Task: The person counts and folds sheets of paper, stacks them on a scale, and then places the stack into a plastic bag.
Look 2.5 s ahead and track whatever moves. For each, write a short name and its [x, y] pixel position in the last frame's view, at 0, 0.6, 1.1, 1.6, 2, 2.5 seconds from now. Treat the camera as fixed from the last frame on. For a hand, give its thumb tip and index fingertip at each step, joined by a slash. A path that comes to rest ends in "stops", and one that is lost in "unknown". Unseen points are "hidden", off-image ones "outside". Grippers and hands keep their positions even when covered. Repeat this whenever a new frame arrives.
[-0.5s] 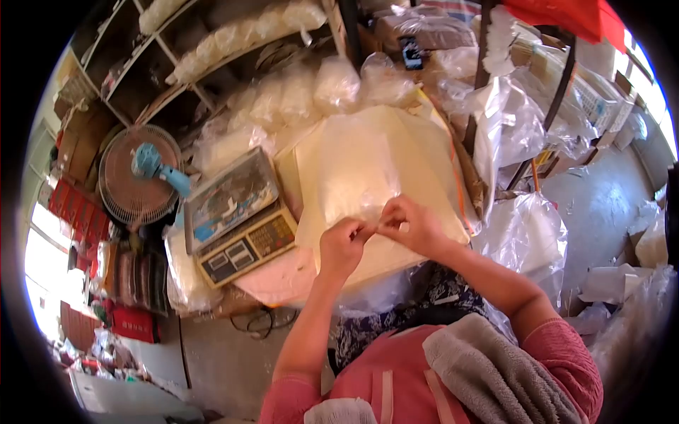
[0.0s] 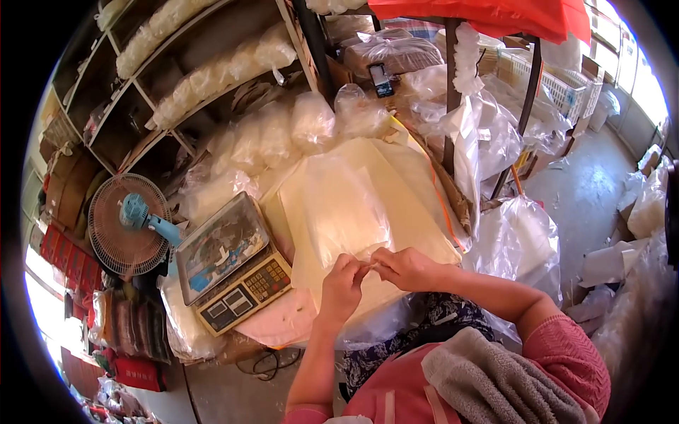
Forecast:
clear plastic bag of folded pale sheets: [346, 208] [333, 165] [413, 85] [409, 105] stops
left hand: [366, 270]/[365, 266] [404, 346]/[405, 328] [313, 316]/[296, 291] [289, 335]/[263, 313] [289, 408]/[251, 411] outside
right hand: [379, 275]/[375, 263] [360, 127]/[370, 122] [417, 78]/[420, 73] [388, 113]/[386, 94] [576, 159]/[594, 104] [616, 186]/[644, 138]

